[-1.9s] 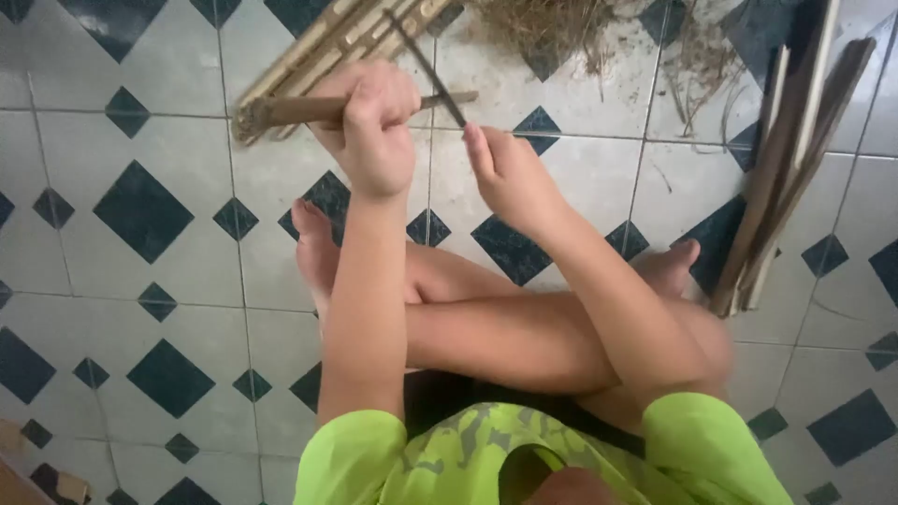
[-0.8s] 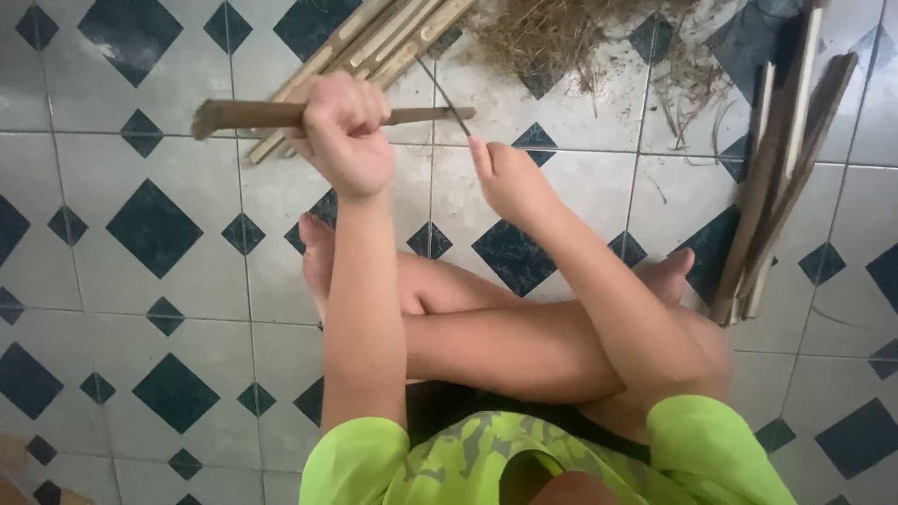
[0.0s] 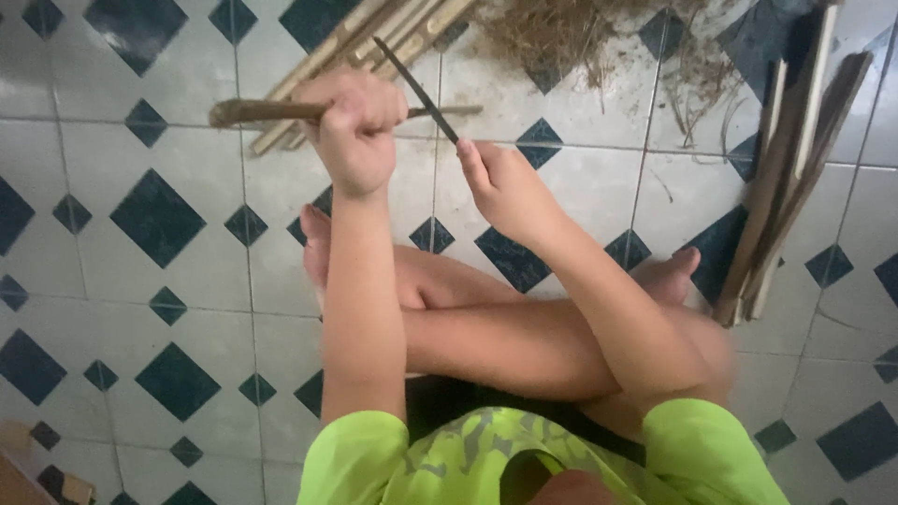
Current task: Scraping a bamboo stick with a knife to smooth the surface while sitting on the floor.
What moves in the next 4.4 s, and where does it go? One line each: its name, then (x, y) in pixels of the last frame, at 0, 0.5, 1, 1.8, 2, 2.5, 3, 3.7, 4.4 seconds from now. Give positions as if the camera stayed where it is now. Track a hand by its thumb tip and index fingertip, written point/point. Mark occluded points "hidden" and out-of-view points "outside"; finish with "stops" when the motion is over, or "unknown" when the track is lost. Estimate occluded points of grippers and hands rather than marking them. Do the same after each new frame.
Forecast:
dark-bladed knife: (435, 114) (433, 116) (451, 107) (435, 130) (452, 122) (446, 122) (446, 120) (454, 107) (444, 117)
left hand: (360, 99)/(360, 136) (340, 98)/(338, 124) (347, 104)/(347, 123) (362, 98)/(361, 135) (355, 96)/(355, 131) (358, 99)/(357, 133) (362, 101)/(362, 136) (360, 106)/(360, 136) (352, 103)/(352, 136)
right hand: (462, 143)/(478, 190) (460, 148)/(476, 188) (472, 140)/(487, 177) (458, 163)/(458, 185) (466, 152)/(467, 181) (459, 158)/(479, 180) (459, 157)/(477, 180) (472, 134)/(479, 182) (464, 147)/(473, 193)

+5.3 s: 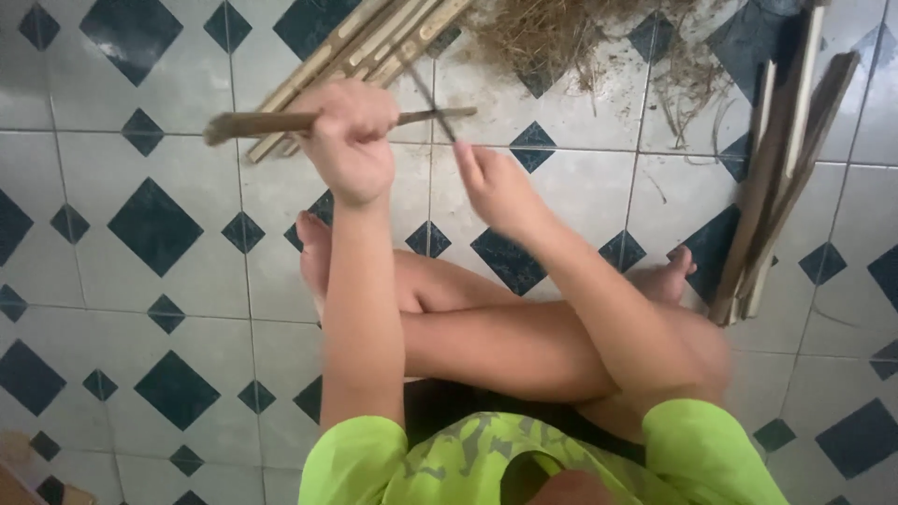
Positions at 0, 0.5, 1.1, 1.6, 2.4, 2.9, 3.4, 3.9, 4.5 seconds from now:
split bamboo stick: (337, 121) (328, 120) (329, 118) (327, 124) (336, 129) (334, 124) (327, 124) (313, 123) (321, 121)
dark-bladed knife: (442, 121) (442, 116) (458, 115) (448, 115) (450, 122) (449, 121) (468, 111) (468, 116) (479, 115)
left hand: (347, 107)/(353, 138) (327, 108)/(334, 134) (325, 98)/(328, 136) (330, 112)/(335, 140) (335, 112)/(332, 151) (342, 112)/(341, 145) (319, 104)/(323, 145) (287, 99)/(303, 135) (300, 99)/(312, 140)
right hand: (460, 148)/(471, 185) (462, 145)/(480, 189) (475, 141)/(489, 178) (468, 142)/(480, 184) (473, 144)/(482, 189) (469, 145)/(486, 184) (485, 139)/(496, 173) (480, 139)/(493, 171) (493, 137)/(505, 168)

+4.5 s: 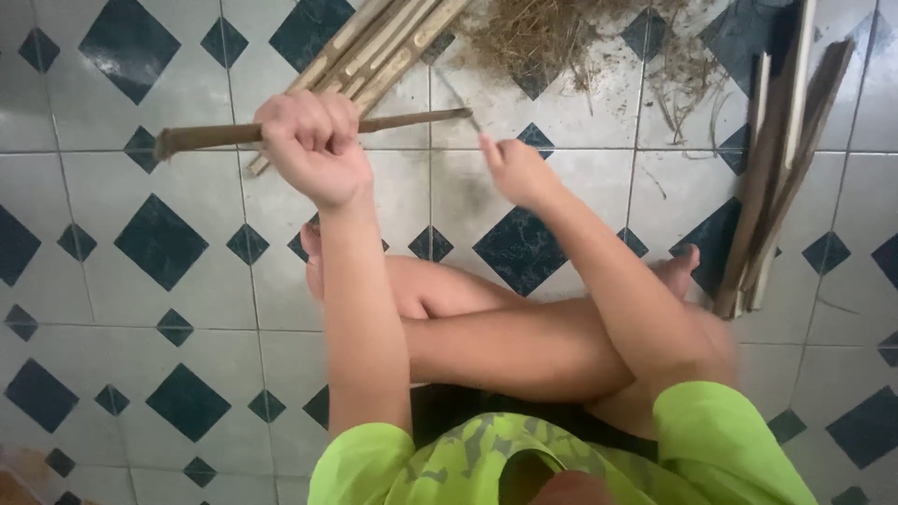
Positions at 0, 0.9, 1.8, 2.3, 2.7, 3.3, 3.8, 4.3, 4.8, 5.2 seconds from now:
split bamboo stick: (310, 129) (331, 135) (339, 142) (329, 136) (338, 133) (344, 132) (341, 140) (328, 134) stops
dark-bladed knife: (470, 118) (421, 127) (439, 122) (432, 123) (445, 123) (452, 115) (432, 127) (458, 120) (435, 126) (448, 122)
left hand: (288, 109)/(302, 149) (336, 126)/(337, 157) (362, 141)/(354, 171) (340, 141)/(325, 167) (357, 139)/(342, 163) (369, 130)/(355, 163) (356, 111)/(358, 162) (320, 99)/(335, 148) (343, 103)/(345, 152) (347, 119)/(345, 158)
right hand: (484, 139)/(498, 169) (444, 155)/(455, 191) (457, 148)/(472, 192) (453, 147)/(476, 192) (458, 147)/(475, 188) (472, 135)/(488, 177) (454, 152)/(472, 193) (473, 144)/(492, 181) (457, 148)/(474, 197) (467, 142)/(484, 183)

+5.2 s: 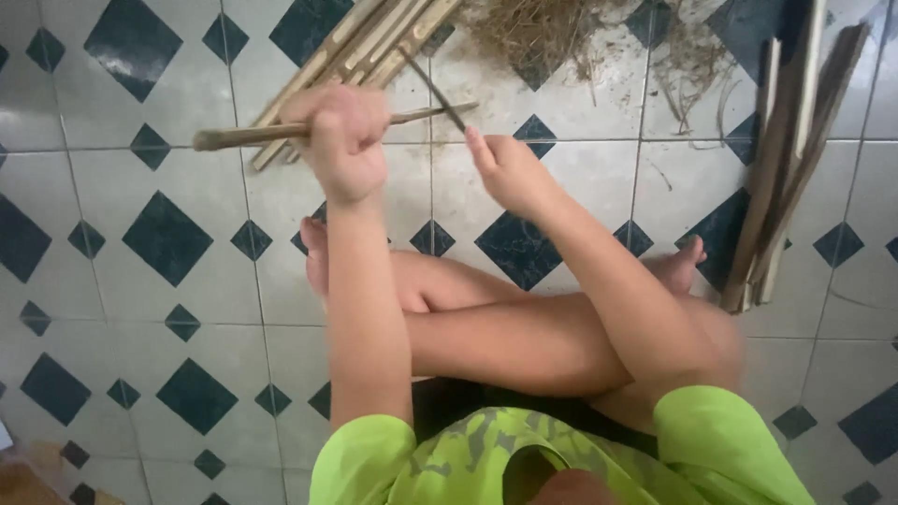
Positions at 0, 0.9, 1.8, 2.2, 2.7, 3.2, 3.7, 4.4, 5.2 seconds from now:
split bamboo stick: (334, 126) (354, 121) (349, 124) (336, 115) (332, 123) (354, 125) (356, 125) (340, 125) (333, 122)
dark-bladed knife: (452, 114) (439, 105) (445, 106) (458, 105) (476, 104) (442, 104) (439, 109) (468, 116) (453, 120)
left hand: (348, 109)/(346, 149) (358, 81)/(372, 137) (341, 86)/(361, 132) (326, 83)/(341, 131) (311, 87)/(328, 135) (367, 98)/(367, 137) (361, 98)/(366, 139) (337, 82)/(347, 147) (346, 107)/(346, 135)
right hand: (471, 134)/(488, 176) (461, 134)/(470, 175) (466, 133)/(479, 178) (475, 124)/(483, 172) (492, 127)/(501, 167) (467, 128)/(476, 181) (462, 136)/(479, 182) (488, 134)/(501, 177) (468, 142)/(487, 183)

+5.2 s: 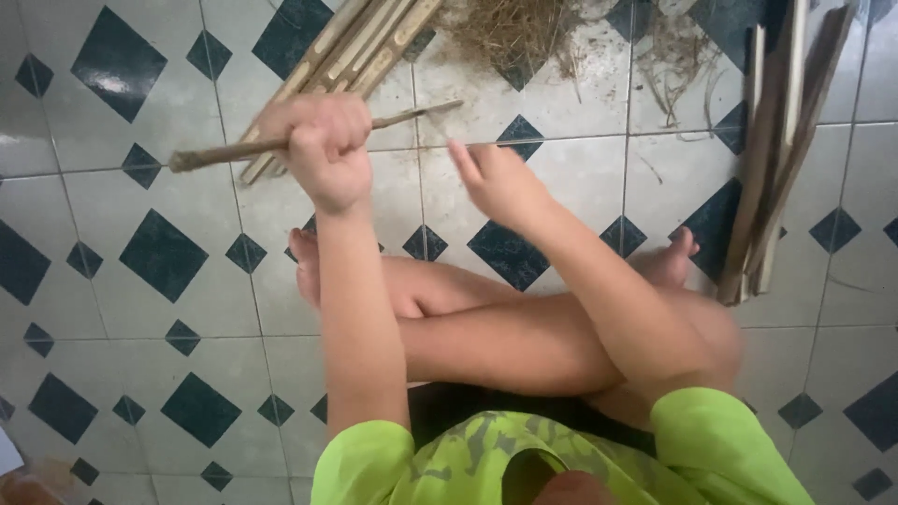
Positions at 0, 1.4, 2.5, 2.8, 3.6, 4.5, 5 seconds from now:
split bamboo stick: (316, 136) (320, 138) (350, 149) (357, 153) (364, 151) (355, 154) (353, 151)
dark-bladed knife: (439, 126) (445, 128) (421, 112) (414, 116) (442, 116) (457, 120) (455, 122)
left hand: (327, 120)/(329, 148) (313, 108)/(310, 95) (360, 112)/(369, 158) (368, 113)/(379, 157) (368, 112)/(386, 153) (365, 110)/(385, 154) (355, 110)/(380, 149)
right hand: (456, 147)/(477, 187) (460, 145)/(482, 182) (447, 137)/(466, 184) (443, 145)/(469, 188) (465, 139)/(488, 181) (474, 140)/(495, 172) (473, 138)/(495, 178)

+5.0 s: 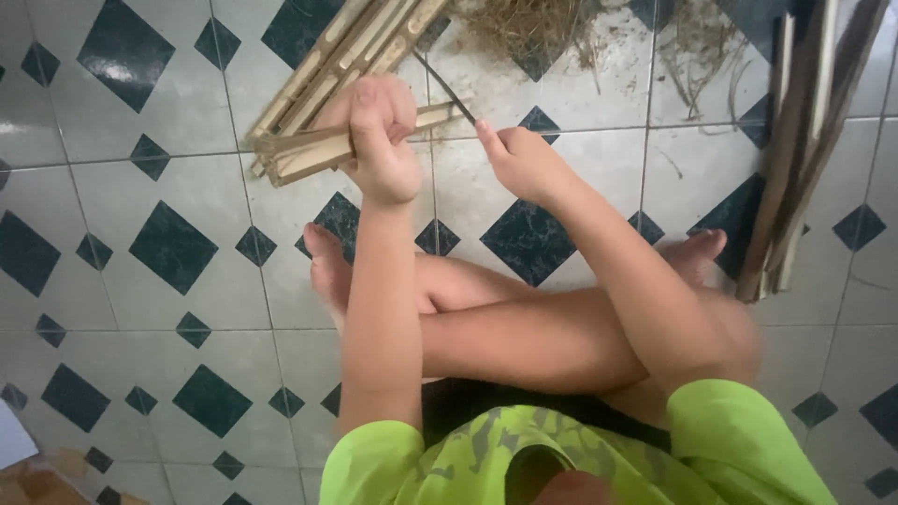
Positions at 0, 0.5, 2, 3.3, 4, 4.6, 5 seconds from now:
split bamboo stick: (362, 136) (351, 134) (356, 134) (609, 67) (497, 33) (347, 95) (339, 111)
dark-bladed knife: (464, 109) (481, 109) (479, 114) (712, 27) (615, 43) (475, 84) (453, 93)
left hand: (364, 93)/(390, 135) (355, 92)/(370, 133) (317, 157)/(375, 138) (492, 112)/(507, 115) (485, 82)/(484, 37) (350, 72)/(389, 96) (353, 65)/(370, 111)
right hand: (483, 126)/(504, 169) (497, 127)/(518, 159) (494, 135)/(514, 168) (674, 13)/(679, 9) (571, 59)/(548, 38) (494, 115)/(481, 139) (478, 114)/(475, 159)

